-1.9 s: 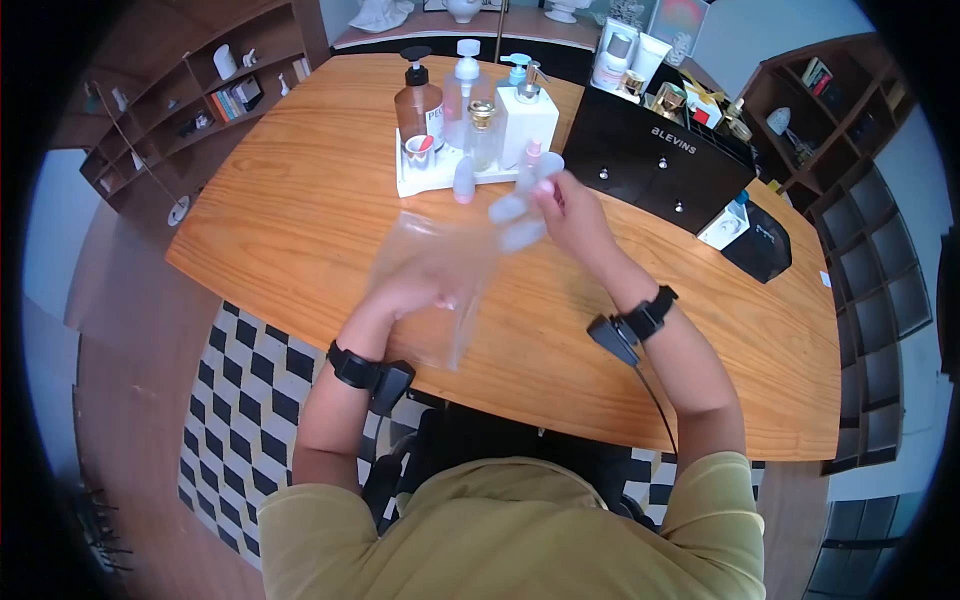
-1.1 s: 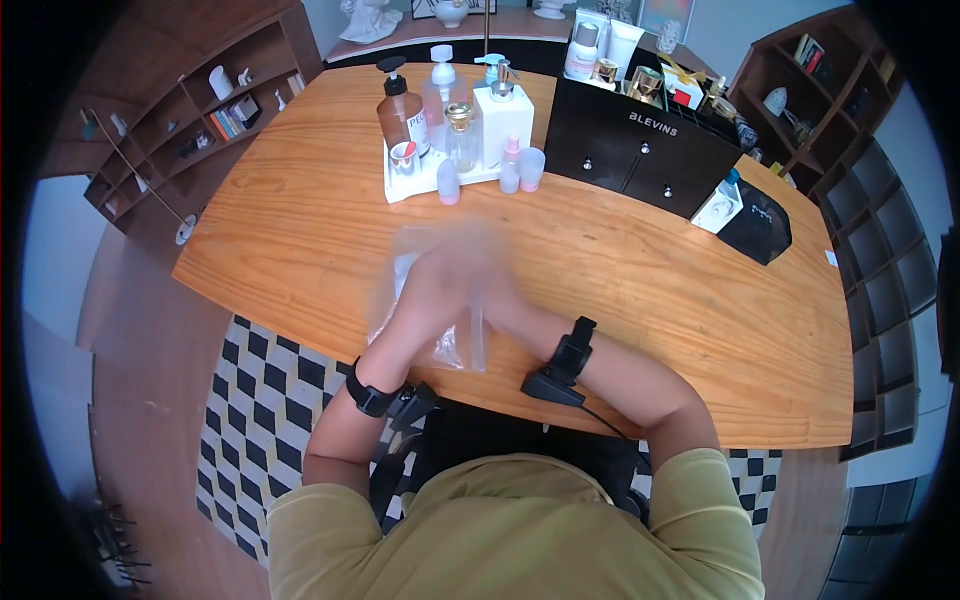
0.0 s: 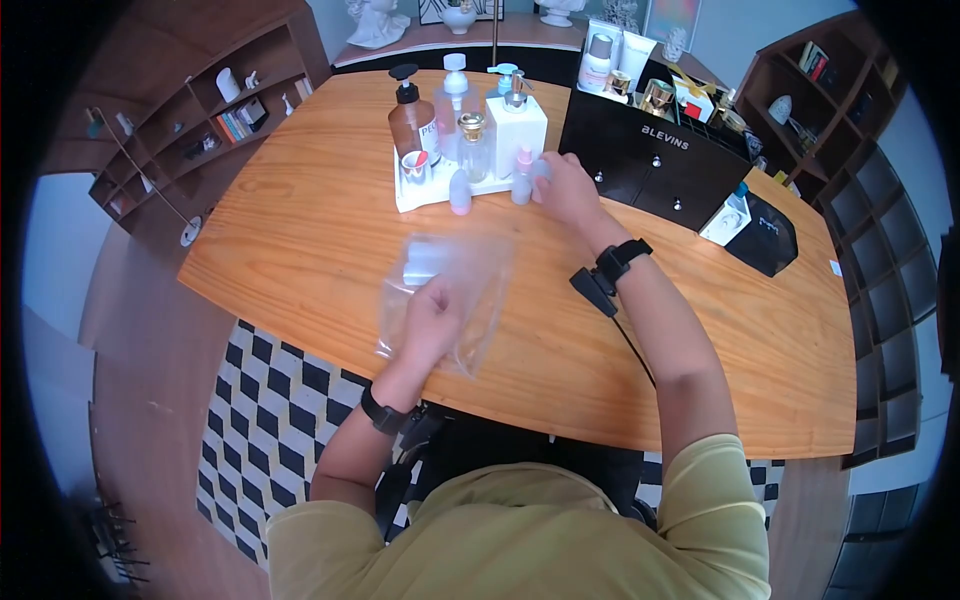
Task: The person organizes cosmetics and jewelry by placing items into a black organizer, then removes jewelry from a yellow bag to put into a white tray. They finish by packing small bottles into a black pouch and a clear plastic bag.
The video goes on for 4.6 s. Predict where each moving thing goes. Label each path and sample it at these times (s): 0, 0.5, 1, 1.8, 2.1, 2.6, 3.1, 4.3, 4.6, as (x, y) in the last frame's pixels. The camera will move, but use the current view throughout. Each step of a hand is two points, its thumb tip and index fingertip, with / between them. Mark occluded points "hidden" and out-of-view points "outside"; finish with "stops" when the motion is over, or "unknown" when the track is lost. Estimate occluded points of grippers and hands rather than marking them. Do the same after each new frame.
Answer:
clear plastic zip bag: (444, 300) (441, 303) (443, 303) (426, 299) (423, 301) (435, 302) (423, 304) (461, 294) (452, 312)
pair of small frosted bottles: (426, 261) (426, 261) (426, 261) (418, 261) (411, 275) (399, 299) hidden (447, 261) (442, 267)
frosted tube with pink cap: (542, 174) (488, 216) hidden hidden hidden hidden hidden hidden (495, 303)
frosted tube with pink cap: (459, 192) (459, 192) (468, 197) (485, 320) (494, 308) (485, 331) (475, 357) (527, 313) (514, 331)
left hand: (465, 280)/(461, 304) (462, 289)/(463, 301) (463, 287)/(462, 298) (473, 264)/(479, 284) (448, 250)/(454, 275) (473, 260)/(477, 285) (473, 263)/(467, 285) (408, 308)/(414, 302) (437, 371)/(435, 351)
right hand: (542, 180)/(552, 164) (491, 217)/(489, 195) (470, 197)/(474, 180) (468, 280)/(466, 284) (498, 269)/(497, 271) (450, 309)/(447, 299) (465, 316)/(462, 319) (527, 274)/(522, 282) (512, 288)/(507, 298)

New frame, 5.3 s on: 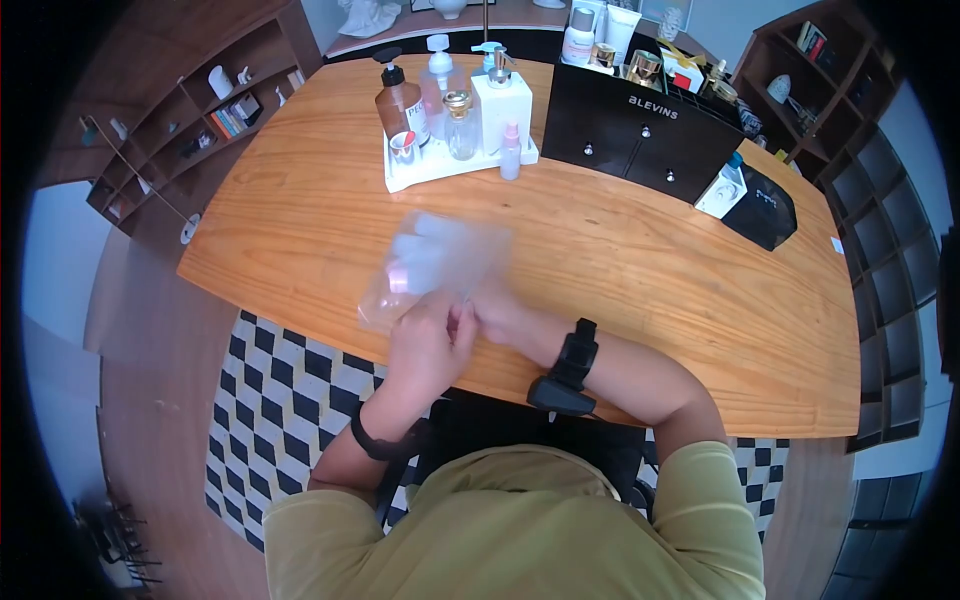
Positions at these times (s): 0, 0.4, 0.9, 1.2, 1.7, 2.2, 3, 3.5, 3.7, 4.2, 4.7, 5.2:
clear plastic zip bag: (432, 279) (434, 278) (433, 279) (430, 280) (421, 275) (423, 277) (424, 275) (426, 281) (416, 282) (397, 253) (325, 178) (332, 154)
pair of small frosted bottles: (429, 237) (429, 237) (429, 237) (429, 237) (429, 237) (429, 237) (429, 237) (429, 237) (426, 243) (368, 301) (302, 222) (326, 193)
frosted tube with pink cap: (415, 276) (406, 269) (406, 269) (406, 269) (406, 269) (406, 269) (406, 269) (406, 269) (408, 271) (403, 277) (332, 196) (345, 168)
frosted tube with pink cap: (441, 294) (401, 290) (401, 290) (401, 290) (401, 290) (401, 290) (401, 290) (401, 290) (398, 295) (431, 265) (352, 180) (358, 153)
small pink-topped spray bottle: (510, 153) (510, 153) (512, 152) (530, 219) (450, 294) (418, 300) (371, 310) (371, 310) (371, 313) (443, 253) (363, 168) (368, 143)
left hand: (471, 308)/(454, 320) (455, 320)/(443, 330) (460, 325)/(446, 335) (446, 308)/(435, 319) (443, 303)/(428, 319) (444, 315)/(429, 328) (445, 318)/(431, 333) (465, 338)/(444, 317) (456, 316)/(438, 294) (367, 245)/(363, 232) (300, 157)/(294, 155) (324, 138)/(318, 118)
right hand: (436, 255)/(420, 238) (488, 278)/(482, 285) (504, 136)/(521, 136) (539, 195)/(550, 200) (463, 296)/(474, 291) (483, 302)/(478, 281) (409, 321)/(398, 308) (489, 254)/(502, 275) (453, 254)/(464, 281) (553, 314)/(552, 340) (645, 289)/(637, 310) (638, 291)/(632, 312)

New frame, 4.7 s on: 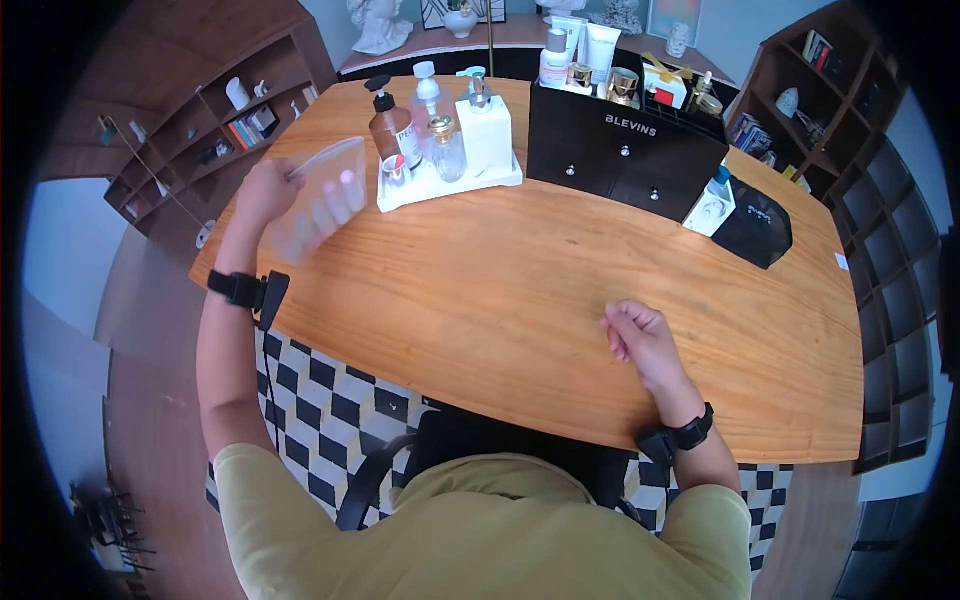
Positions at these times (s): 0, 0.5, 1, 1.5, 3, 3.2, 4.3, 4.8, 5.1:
clear plastic zip bag: (318, 199) (330, 175) stops
pair of small frosted bottles: (295, 238) (322, 212) stops
frosted tube with pink cap: (322, 216) (340, 189) stops
frosted tube with pink cap: (338, 202) (352, 176) stops
small pink-topped spray bottle: (353, 190) (363, 166) stops
black mesh zip pouch: (754, 223) (754, 223) (754, 223) (754, 223) (754, 223) (754, 223) (662, 293) (610, 290) (617, 292)
left hand: (296, 180)/(291, 178) (322, 160)/(318, 141) (502, 218)/(494, 215) (598, 323)/(585, 331) (593, 330)/(587, 331) (591, 327)/(586, 328) (581, 276)/(582, 264) (547, 240)/(539, 243) (547, 310)/(535, 308)
right hand: (610, 308)/(602, 329) (605, 311)/(599, 331) (602, 313)/(601, 335) (582, 337)/(579, 334) (685, 212)/(685, 230) (683, 212)/(685, 231) (643, 324)/(657, 325) (579, 320)/(594, 315) (574, 316)/(591, 301)

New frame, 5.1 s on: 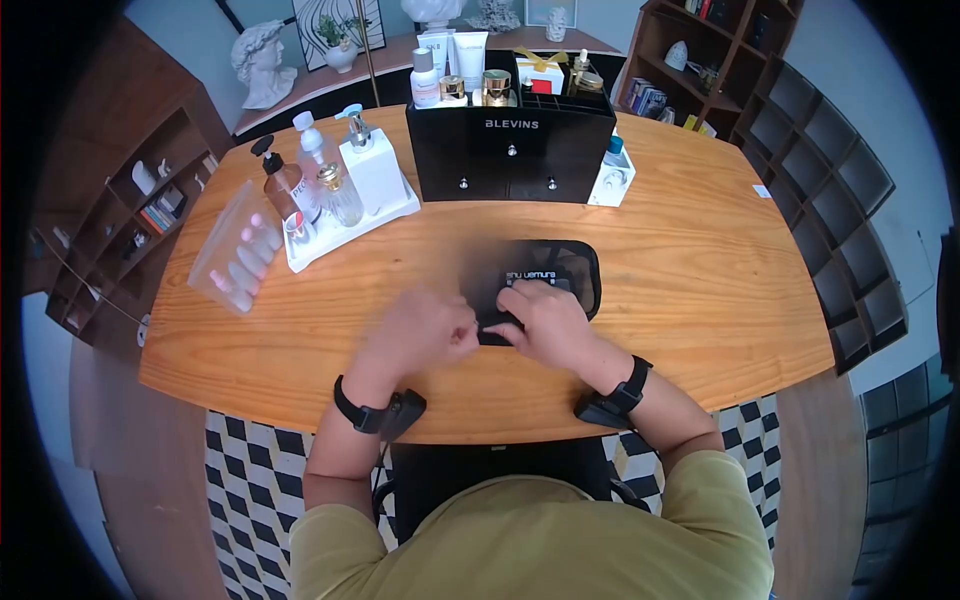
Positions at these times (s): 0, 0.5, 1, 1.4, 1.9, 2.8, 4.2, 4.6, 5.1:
black mesh zip pouch: (533, 291) (523, 288) (524, 292) (526, 292) (528, 288) (492, 300) (484, 293) (490, 300) (490, 300)
pair of small brown bottles: hidden hidden hidden hidden hidden hidden (534, 313) (534, 313) (585, 260)
left hand: (467, 329)/(455, 331) (462, 319)/(473, 302) (454, 307)/(463, 300) (456, 299)/(466, 282) (510, 321)/(527, 315) (528, 332)/(547, 317) (447, 228)/(449, 240) (448, 265)/(452, 262) (444, 263)/(447, 261)
right hand: (496, 327)/(508, 309) (483, 334)/(482, 327) (535, 347)/(512, 339) (601, 317)/(602, 315) (605, 275)/(605, 274) (570, 310)/(571, 305) (558, 298)/(546, 261) (549, 286)/(543, 264) (505, 318)/(511, 282)

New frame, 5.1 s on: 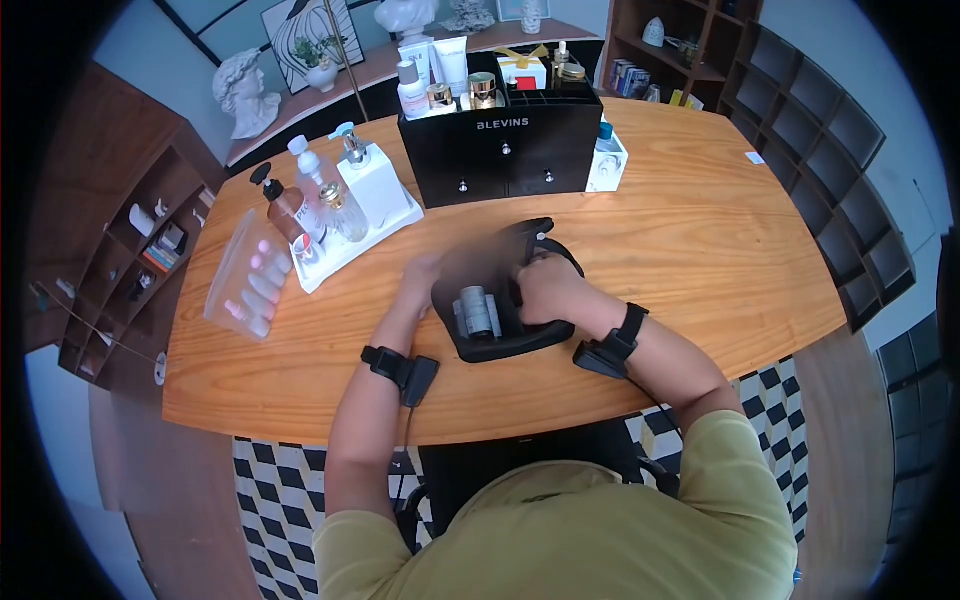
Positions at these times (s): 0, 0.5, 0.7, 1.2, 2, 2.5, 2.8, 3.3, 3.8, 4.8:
pair of small brown bottles: (590, 247) (622, 202) (637, 201) (641, 178) stops
bunch of small amber bottles: (478, 312) (478, 312) (478, 312) (478, 312) (478, 312) (477, 306) (478, 306) (521, 279) (671, 198) (662, 194)
right hand: (519, 312)/(521, 277) (605, 204)/(628, 185) (625, 201)/(647, 184) (629, 187)/(645, 165) (497, 283)/(506, 270) (477, 323)/(483, 288) (477, 327)/(476, 291) (504, 280)/(507, 248) (652, 197)/(667, 189) (623, 235)/(642, 243)

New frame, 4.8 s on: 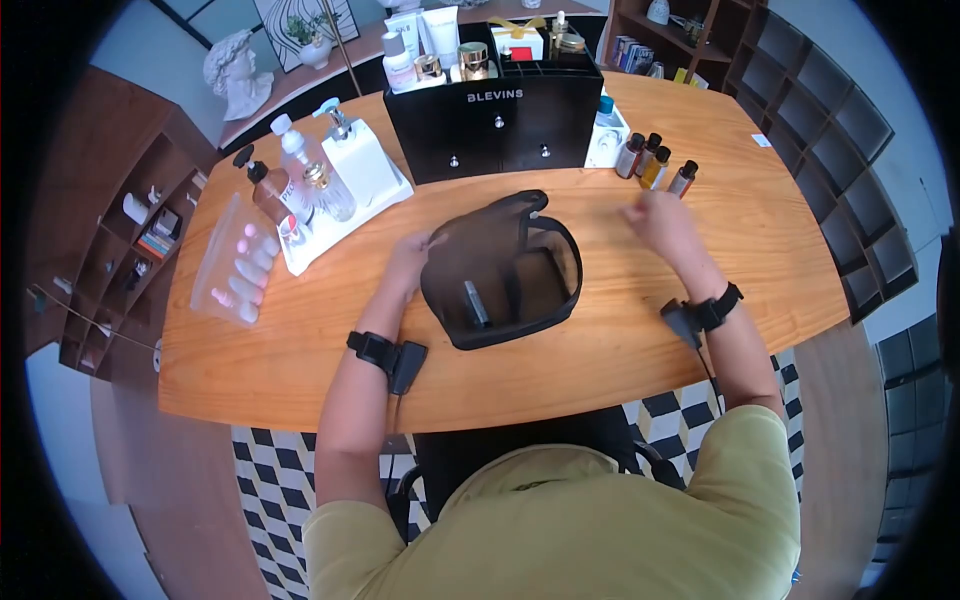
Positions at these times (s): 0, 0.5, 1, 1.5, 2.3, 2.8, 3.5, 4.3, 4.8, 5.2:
black mesh zip pouch: (501, 277) (501, 280) (508, 278) (517, 274) (736, 102) (717, 152) (716, 133) stops
small dark bottle with grey label: (475, 303) (465, 296) (682, 205) (670, 198) stops
green bottle with teal cap: (605, 112) (605, 112) (605, 112) (605, 112) (605, 112) (605, 112) (649, 83) (645, 108) (643, 122) (643, 122)
left hand: (446, 237)/(452, 246) (444, 235)/(451, 245) (445, 235)/(453, 241) (392, 225)/(446, 217) (430, 221)/(451, 237) (438, 224)/(452, 238) stops
right hand: (623, 215)/(644, 224) (466, 308)/(483, 291) (669, 208)/(686, 213) (602, 200)/(609, 225) (772, 141)/(765, 144) (705, 122)/(717, 123) (650, 68)/(664, 68) (600, 92)/(603, 83) (631, 85)/(634, 82) (616, 50)/(627, 54)

